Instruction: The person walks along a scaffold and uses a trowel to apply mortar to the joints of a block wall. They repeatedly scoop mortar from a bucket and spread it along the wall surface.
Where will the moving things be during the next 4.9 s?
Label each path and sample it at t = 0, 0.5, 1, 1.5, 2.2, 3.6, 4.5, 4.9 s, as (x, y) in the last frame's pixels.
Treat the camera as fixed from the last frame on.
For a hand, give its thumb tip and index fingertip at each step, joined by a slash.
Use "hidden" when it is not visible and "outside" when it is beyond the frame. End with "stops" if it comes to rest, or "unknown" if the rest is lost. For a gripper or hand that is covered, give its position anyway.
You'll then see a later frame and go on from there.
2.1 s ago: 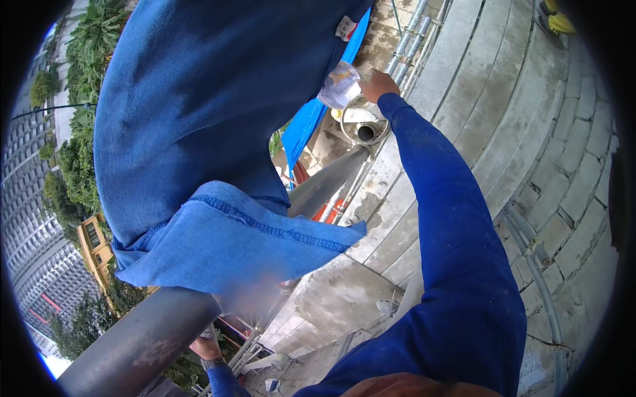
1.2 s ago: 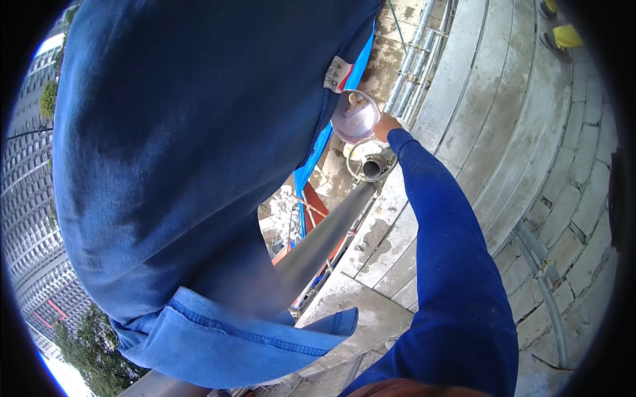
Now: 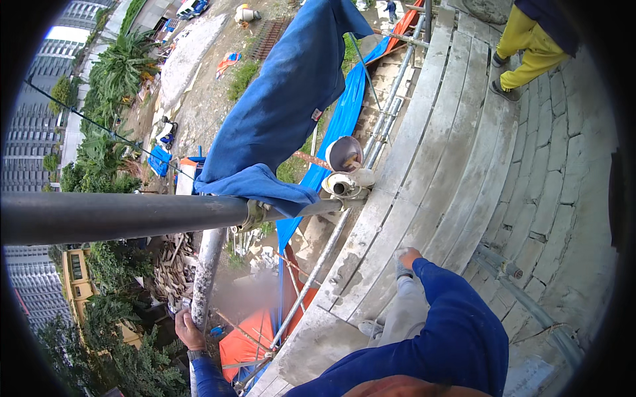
translucent plastic tub: (345, 156) (345, 156) (345, 156) (345, 156) (345, 156) (411, 124) (276, 302) (265, 344)
small yellowish pail with handle: (340, 185) (340, 185) (340, 185) (340, 185) (340, 185) (417, 159) (291, 319) (277, 352)
left hand: (185, 314)/(188, 311) (179, 314)/(182, 309) (311, 355)/(312, 352) (331, 363)/(332, 361) (310, 351)/(306, 344) (329, 358)/(326, 353) outside outside
right hand: (398, 260)/(401, 258) (387, 245)/(391, 248) (377, 295)/(379, 290) (307, 297)/(313, 293) (374, 194)/(374, 194) (415, 137)/(414, 139) (282, 302)/(284, 306) (264, 342)/(266, 344)

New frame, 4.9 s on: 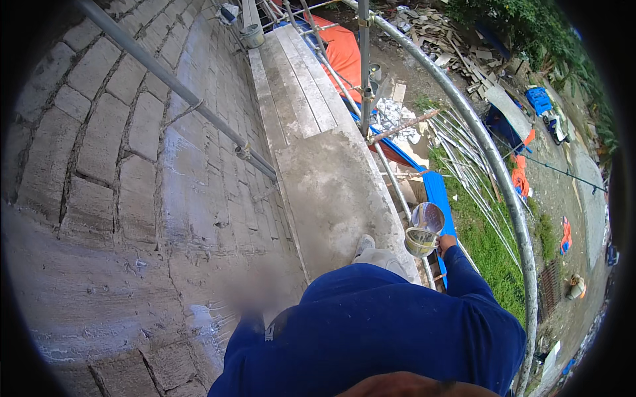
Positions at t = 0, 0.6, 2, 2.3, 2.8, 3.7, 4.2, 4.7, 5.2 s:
translucent plastic tub: (427, 218) (394, 142) (392, 140) (385, 128) hidden hidden hidden hidden hidden
small yellowish pail with handle: (420, 241) (389, 161) (378, 134) (372, 126) hidden hidden hidden hidden hidden
left hand: (266, 283)/(267, 281) (232, 221)/(232, 220) (150, 113)/(149, 122) (152, 111)/(150, 122) (218, 166)/(216, 171) (253, 31)/(254, 33) outside outside outside
right hand: (438, 236)/(436, 240) (409, 155)/(407, 157) (375, 139)/(373, 144) (374, 130)/(371, 134) (336, 93)/(338, 97) (335, 48)/(335, 50) outside outside outside

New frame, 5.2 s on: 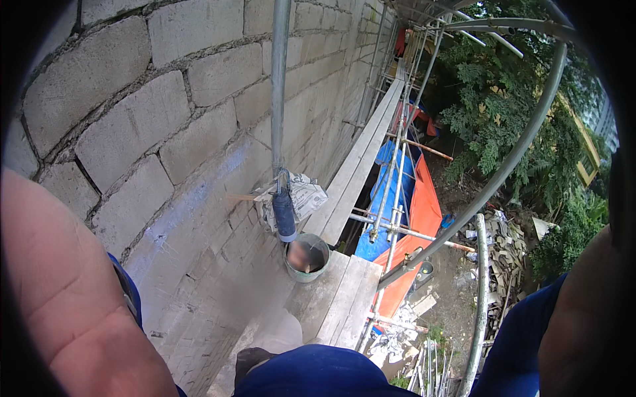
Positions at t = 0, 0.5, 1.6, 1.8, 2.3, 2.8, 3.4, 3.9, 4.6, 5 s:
dark blue water bottle with cord handle: (284, 213) (284, 213) (266, 217) (258, 217) (245, 223) (272, 243) (356, 234) (384, 233) (394, 223) (399, 205)
printed sack bag with wooden stick: (300, 198) (300, 198) (284, 213) (279, 222) (264, 226) (257, 231) (349, 223) (397, 240) (409, 228) (410, 206)
right hand: (528, 282)/(540, 265) (302, 198)/(300, 194) (269, 196)/(272, 196) (264, 200)/(266, 199) (250, 208)/(253, 207) (283, 228)/(281, 225) (367, 219)/(369, 219) (404, 225)/(404, 227) (423, 211)/(422, 216) (418, 193)/(418, 196)

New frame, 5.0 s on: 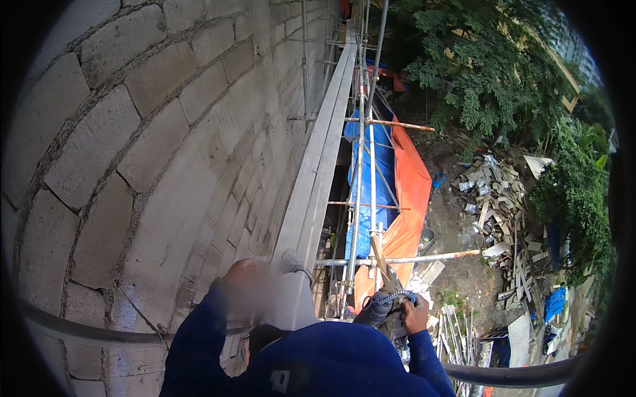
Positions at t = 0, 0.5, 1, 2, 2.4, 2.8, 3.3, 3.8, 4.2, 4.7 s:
dark blue water bottle with cord handle: (376, 311) (361, 244) (356, 177) (354, 97) (351, 65) (336, 53) (316, 53) (307, 51) (308, 48) (319, 46)
printed sack bag with wooden stick: (394, 308) (374, 235) (367, 178) (362, 97) (359, 65) (344, 53) (316, 50) (313, 51) (318, 49) (323, 44)
left hand: (255, 270)/(256, 268) (217, 202)/(216, 204) (256, 104)/(256, 106) (287, 80)/(287, 83) (306, 21)/(300, 17) (305, 18)/(298, 15) stops
right hand: (405, 301)/(405, 302) (394, 243)/(397, 244) (377, 171)/(379, 174) (372, 91)/(372, 94) (365, 57)/(367, 60) (349, 44)/(350, 47) (320, 50)/(322, 52) (308, 47)/(309, 50) (310, 46)/(310, 47) (319, 44)/(318, 44)

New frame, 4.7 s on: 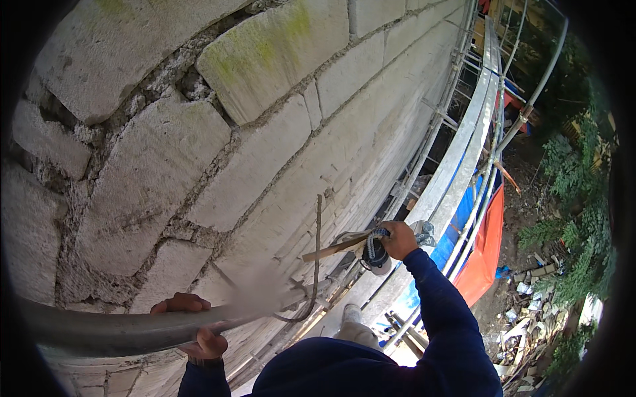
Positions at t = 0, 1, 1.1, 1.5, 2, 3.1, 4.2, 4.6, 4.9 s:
dark blue water bottle with cord handle: (376, 255) (388, 258) (387, 255) (380, 231) (368, 213) (376, 228) (345, 231) (342, 246) (358, 240)
printed sack bag with wooden stick: (397, 246) (375, 237) (375, 230) (371, 205) (332, 202) (329, 210) (318, 225) (312, 239) (322, 247)
left hand: (204, 328)/(156, 296) (343, 305)/(343, 287) (368, 259)/(366, 242) (366, 216)/(364, 221) (315, 195)/(319, 199) (295, 218)/(290, 222) (305, 226)/(307, 237) (309, 247)/(310, 259) (316, 256)/(311, 262)
right hand: (384, 239)/(382, 232) (399, 239)/(389, 233) (396, 235)/(386, 230) (378, 213)/(368, 207) (370, 208)/(357, 200) (368, 222)/(366, 220) (329, 221)/(321, 210) (325, 242)/(313, 240) (354, 222)/(346, 223)

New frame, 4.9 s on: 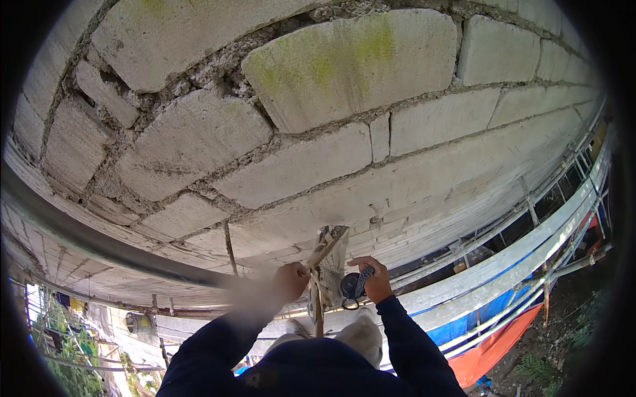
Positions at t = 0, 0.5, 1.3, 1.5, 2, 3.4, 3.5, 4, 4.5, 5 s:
dark blue water bottle with cord handle: (353, 286) (332, 323) (176, 334) (175, 316) (166, 324) (115, 350) (101, 363) (72, 368) hidden hidden
left hand: (309, 274)/(303, 275) (328, 325)/(337, 288) (192, 355)/(175, 313) (187, 340)/(165, 305) (192, 333)/(166, 306) (128, 352)/(93, 342) (109, 358)/(80, 354) unknown
right hand: (362, 268)/(354, 264) (371, 299)/(359, 295) (192, 335)/(187, 320) (149, 333)/(146, 319) (147, 322)/(148, 312) (69, 237)/(59, 214) (62, 200)/(47, 147) (72, 204)/(70, 151) (82, 198)/(85, 140) (93, 188)/(99, 126)

